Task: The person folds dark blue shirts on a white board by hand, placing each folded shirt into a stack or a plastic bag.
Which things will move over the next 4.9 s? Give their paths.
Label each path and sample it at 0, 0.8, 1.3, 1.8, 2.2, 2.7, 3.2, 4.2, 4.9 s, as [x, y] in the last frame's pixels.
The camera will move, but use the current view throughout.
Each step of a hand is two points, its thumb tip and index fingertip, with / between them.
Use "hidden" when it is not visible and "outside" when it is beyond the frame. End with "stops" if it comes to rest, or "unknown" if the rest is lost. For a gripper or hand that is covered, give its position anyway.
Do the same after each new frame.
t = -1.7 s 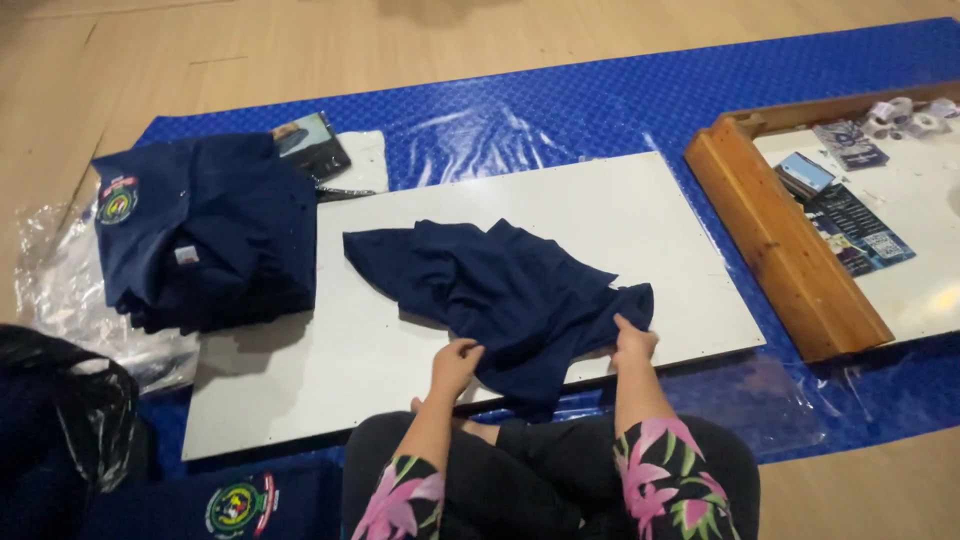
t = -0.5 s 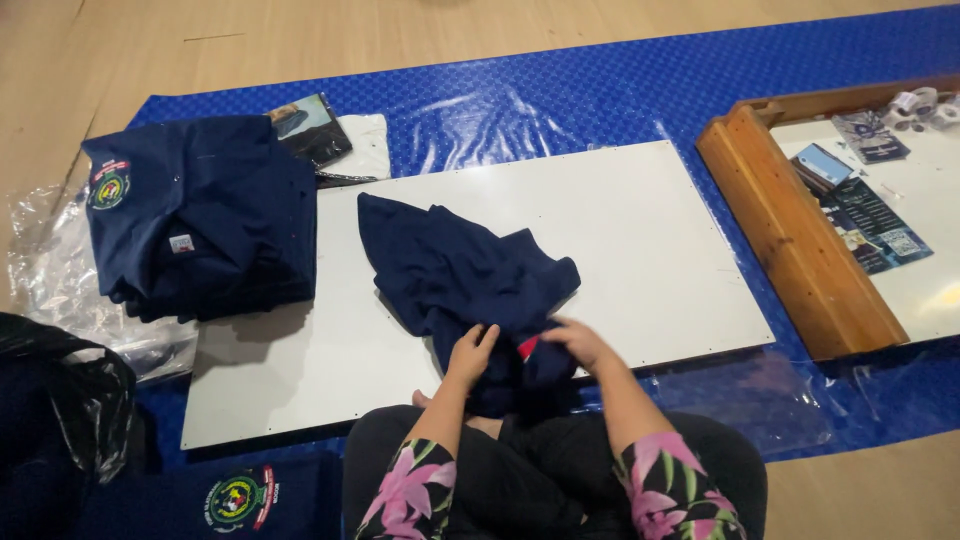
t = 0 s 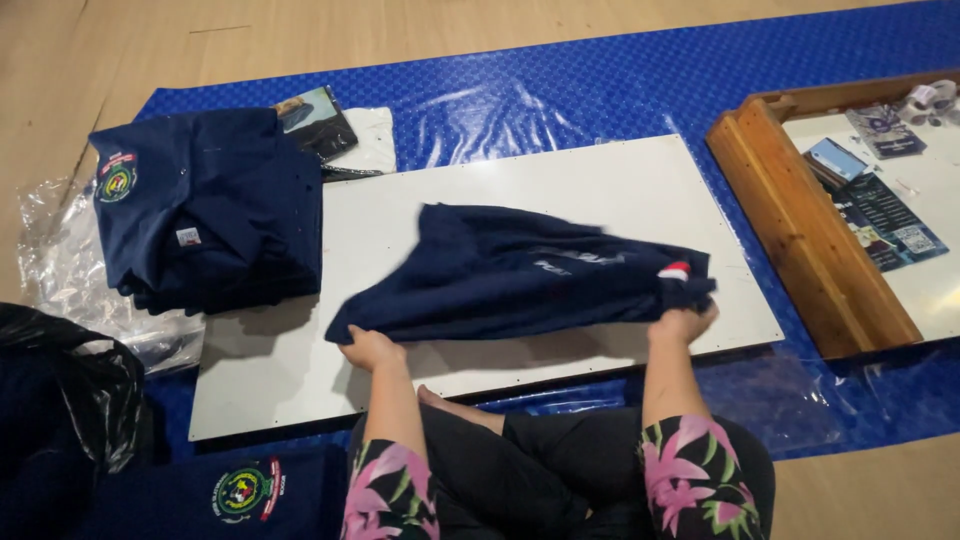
navy polo shirt with white lettering: [518, 280] [525, 296] [536, 296] [529, 289] [491, 259] [504, 257] [550, 258] [577, 260] [578, 281]
left hand: [348, 324]/[340, 332] [487, 352]/[482, 334] [478, 314]/[471, 317] [463, 313]/[480, 295] [477, 327]/[460, 329] [449, 322]/[436, 301] [493, 347]/[484, 316] [490, 329]/[482, 330] [490, 325]/[480, 283]
right hand: [723, 295]/[704, 290] [574, 316]/[603, 265] [510, 380]/[495, 354] [570, 371]/[540, 355] [560, 251]/[551, 239] [628, 288]/[624, 278] [536, 350]/[535, 297] [558, 361]/[550, 329] [597, 313]/[583, 301]

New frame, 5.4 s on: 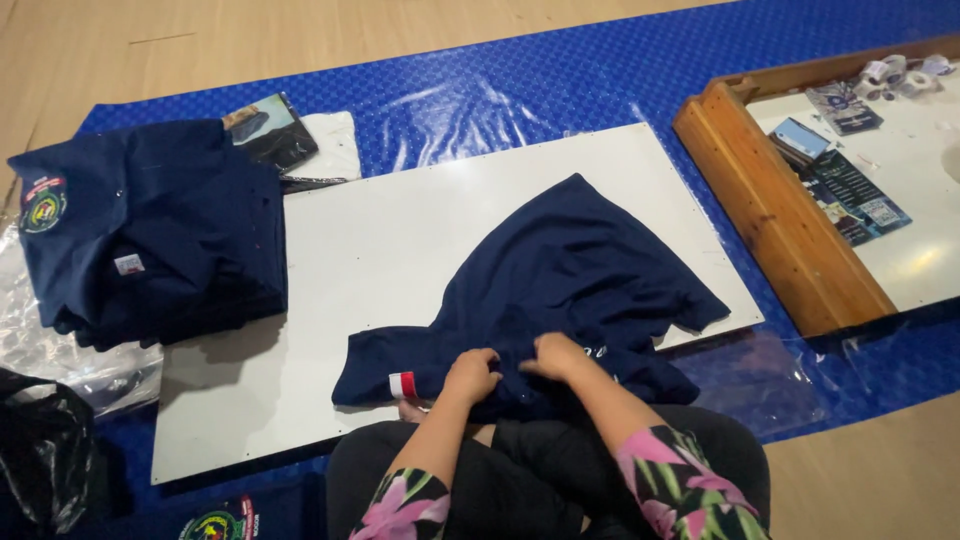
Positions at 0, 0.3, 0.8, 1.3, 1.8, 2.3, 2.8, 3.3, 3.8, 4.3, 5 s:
navy polo shirt with white lettering: [555, 300] [556, 294] [548, 291] [481, 259] [499, 289] [500, 281] stops
left hand: [501, 376]/[498, 359] [489, 362]/[477, 333] [491, 350]/[477, 324] [448, 323]/[414, 310] [459, 360]/[431, 335] [487, 360]/[478, 349] [513, 344]/[508, 347] [527, 369]/[514, 362] [501, 334]/[503, 338] [499, 327]/[497, 334] [475, 323]/[449, 321]
right hand: [521, 368]/[539, 357] [530, 342]/[538, 329] [587, 362]/[604, 308] [521, 270]/[502, 243] [561, 334]/[557, 310] [517, 356]/[518, 349] [509, 380]/[504, 374] [514, 344]/[529, 321] [525, 331]/[521, 332] [520, 340]/[511, 337] [513, 331]/[506, 330]

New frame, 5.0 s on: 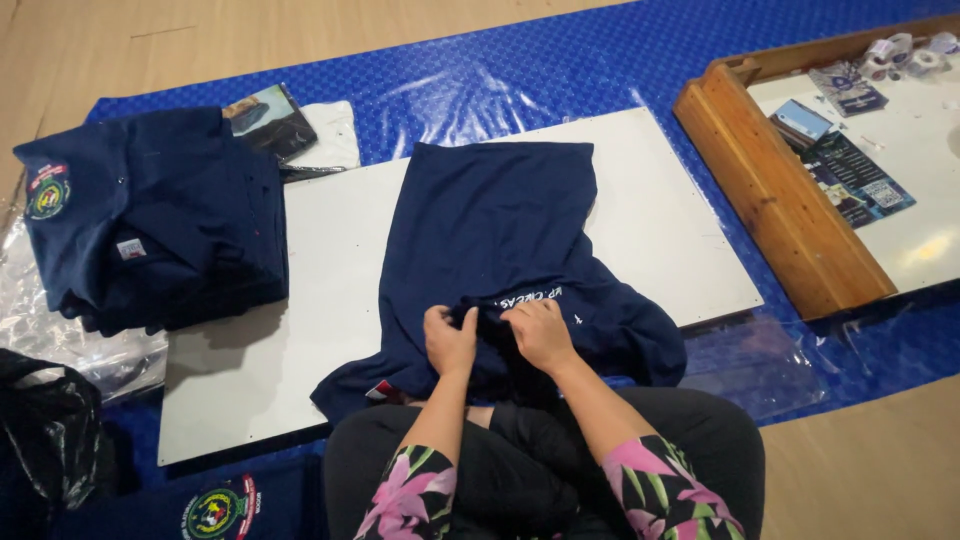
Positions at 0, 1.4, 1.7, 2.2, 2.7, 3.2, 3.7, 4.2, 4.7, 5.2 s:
left hand: [472, 312]/[446, 310] [463, 324]/[454, 324] [478, 331]/[464, 329] [455, 321]/[455, 323] [450, 320]/[448, 320] [464, 311]/[448, 305] [443, 320]/[447, 312] [427, 317]/[430, 307] [444, 298]/[409, 281] [485, 341]/[478, 308]
right hand: [509, 319]/[503, 318] [525, 311]/[512, 294] [501, 320]/[501, 318] [504, 310]/[507, 301] [478, 359]/[484, 363] [514, 304]/[520, 305] [534, 291]/[533, 286] [506, 293]/[517, 281] [516, 281]/[510, 256] [508, 315]/[507, 291]

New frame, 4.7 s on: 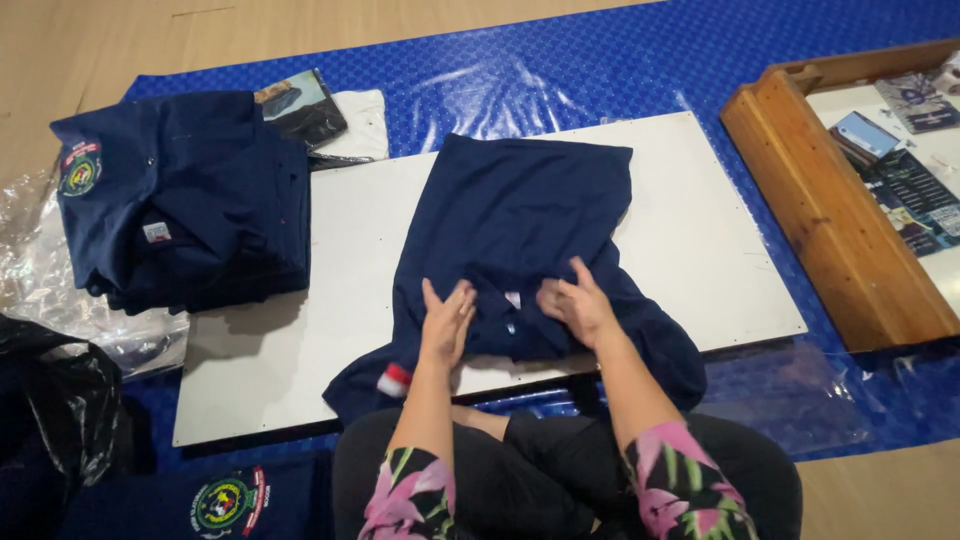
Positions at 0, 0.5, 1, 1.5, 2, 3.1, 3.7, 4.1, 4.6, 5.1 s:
navy polo shirt with white lettering: [513, 258] [514, 255] [512, 279] [519, 285] [530, 295] [542, 314] stops
left hand: [465, 299]/[431, 279] [504, 346]/[499, 311] [468, 359]/[445, 344] [440, 342]/[440, 335] [474, 291]/[465, 259] [532, 368]/[528, 358] [551, 407]/[554, 361] [550, 409]/[553, 361] [551, 387]/[552, 356] [558, 409]/[559, 374]
right hand: [543, 289]/[538, 262] [530, 320]/[530, 295] [592, 334]/[595, 295] [620, 329]/[627, 314] [617, 264]/[611, 235] [549, 321]/[542, 313] [536, 299]/[541, 294] [530, 306]/[534, 296] [587, 283]/[570, 265] [551, 292]/[549, 282]

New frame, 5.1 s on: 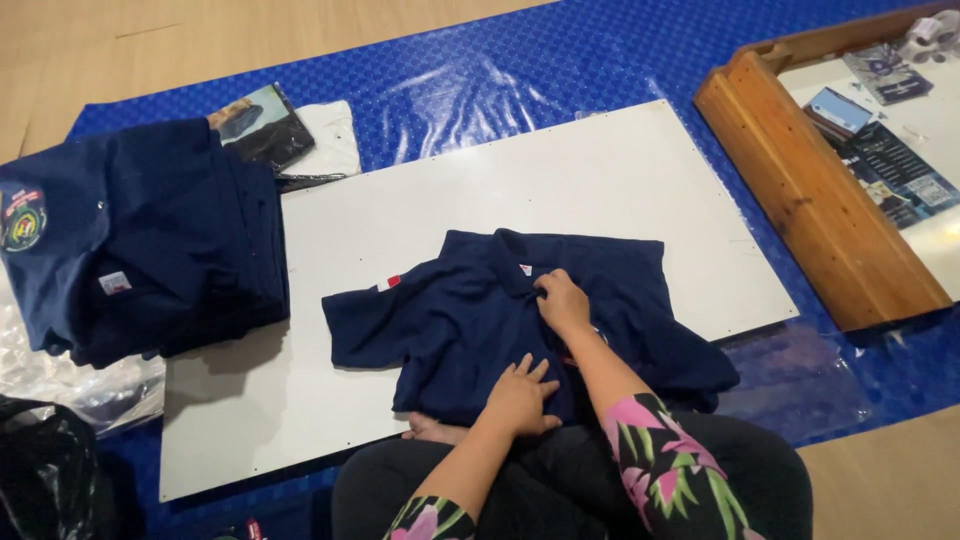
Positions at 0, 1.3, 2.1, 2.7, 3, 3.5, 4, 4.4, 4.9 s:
left hand: [559, 422]/[556, 384] [523, 337]/[522, 332] stops
right hand: [540, 299]/[537, 288] [527, 337]/[535, 336] [524, 329]/[530, 329] [526, 333]/[526, 333] [524, 334]/[525, 337] [520, 332]/[525, 339] [522, 339]/[524, 341] [521, 339]/[524, 338] [526, 334]/[527, 332]

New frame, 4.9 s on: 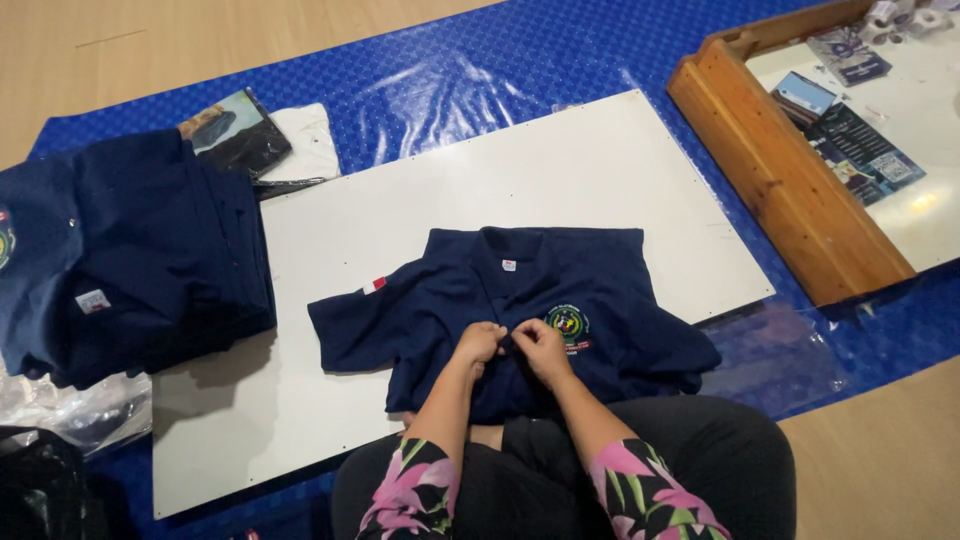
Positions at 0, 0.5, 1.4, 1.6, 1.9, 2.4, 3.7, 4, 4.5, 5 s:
left hand: [506, 330]/[503, 331] [511, 328]/[505, 327] [506, 280]/[512, 284] [505, 271]/[507, 271] [505, 298]/[508, 294] [511, 297]/[512, 294] [505, 295]/[507, 298] [505, 294]/[507, 300] [504, 296]/[508, 302] [516, 301]/[510, 302]
right hand: [514, 332]/[514, 331] [517, 322]/[513, 326] [519, 305]/[520, 299] [517, 304]/[519, 297] [518, 303]/[515, 298] [523, 304]/[518, 299] [515, 301]/[515, 305] stops

